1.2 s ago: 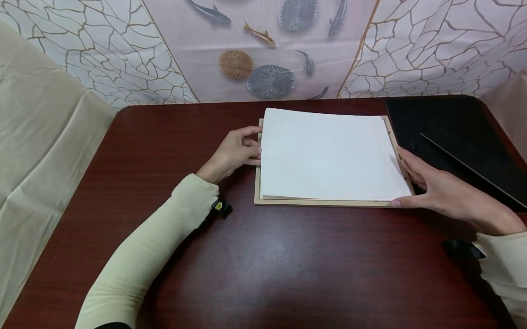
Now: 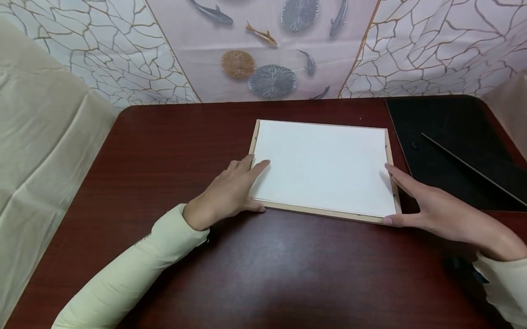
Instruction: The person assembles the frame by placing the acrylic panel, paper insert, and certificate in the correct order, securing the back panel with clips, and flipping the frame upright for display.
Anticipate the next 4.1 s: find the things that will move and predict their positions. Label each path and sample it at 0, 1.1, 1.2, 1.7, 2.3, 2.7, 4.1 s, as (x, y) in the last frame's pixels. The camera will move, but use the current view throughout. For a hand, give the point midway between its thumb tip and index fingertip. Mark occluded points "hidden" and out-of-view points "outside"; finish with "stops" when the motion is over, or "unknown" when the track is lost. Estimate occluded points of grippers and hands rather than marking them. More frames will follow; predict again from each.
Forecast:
white paper sheet: (322, 166) (307, 164) (307, 164) (305, 164) (302, 167) (302, 163) (302, 159)
light wooden picture frame: (322, 169) (307, 167) (307, 167) (305, 167) (302, 168) (302, 165) (303, 161)
left hand: (272, 185) (249, 161) (254, 169) (261, 165) (258, 134) (262, 124) (263, 188)
right hand: (387, 191) (369, 169) (369, 161) (371, 162) (359, 182) (354, 186) (353, 195)

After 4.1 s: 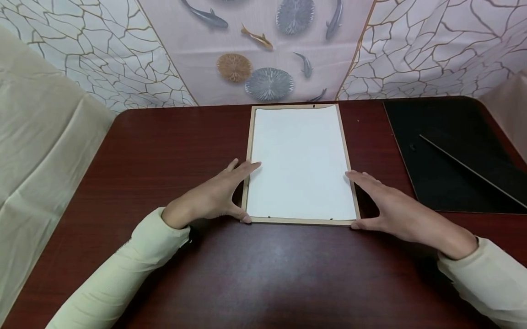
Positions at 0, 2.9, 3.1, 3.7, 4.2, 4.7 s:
black back panel with stand: (453, 152) (444, 153) (426, 156) (346, 159) (304, 159) (300, 159)
right hand: (351, 198) (497, 161) (477, 163) (388, 170) (342, 170) (335, 176)

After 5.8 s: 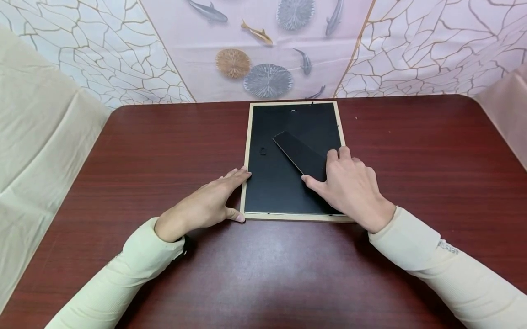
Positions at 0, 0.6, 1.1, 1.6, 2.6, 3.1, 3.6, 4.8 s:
right hand: (325, 172) (325, 170) (323, 172) (337, 161) (351, 195) (351, 195) (357, 200) (354, 189)

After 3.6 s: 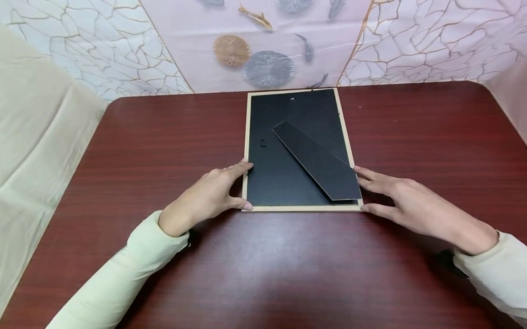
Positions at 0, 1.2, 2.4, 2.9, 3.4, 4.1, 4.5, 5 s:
left hand: (258, 186) (257, 186) (258, 189) (284, 182) (323, 164) (327, 144) (322, 128) (320, 122)
right hand: (361, 193) (357, 182) (355, 186) (357, 184) (359, 187) stops

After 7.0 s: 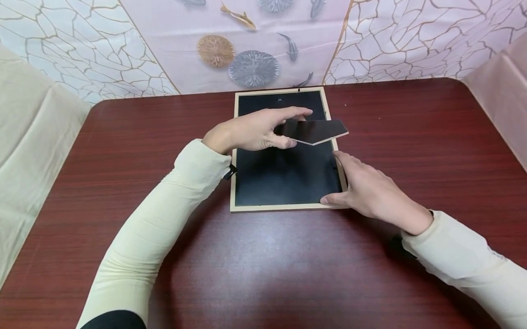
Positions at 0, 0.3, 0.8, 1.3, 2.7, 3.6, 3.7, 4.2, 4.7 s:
left hand: (309, 129) (310, 131) (309, 133) (312, 150) (242, 184) (242, 183) unknown
right hand: (331, 175) (328, 173) (321, 169) (351, 152) (332, 121) (332, 120) (331, 120) (330, 122) (326, 114)

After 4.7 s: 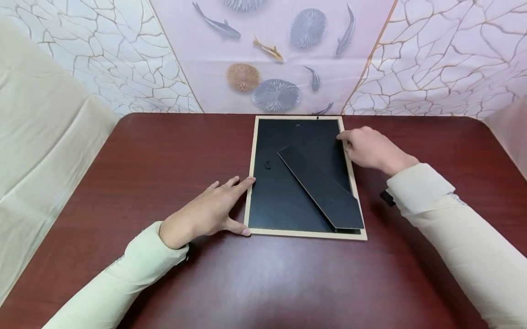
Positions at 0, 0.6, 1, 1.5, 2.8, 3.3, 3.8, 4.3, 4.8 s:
right hand: (345, 141) (326, 120) (326, 122) (325, 126) (274, 192) (269, 197) (273, 197) (273, 200) (267, 206)

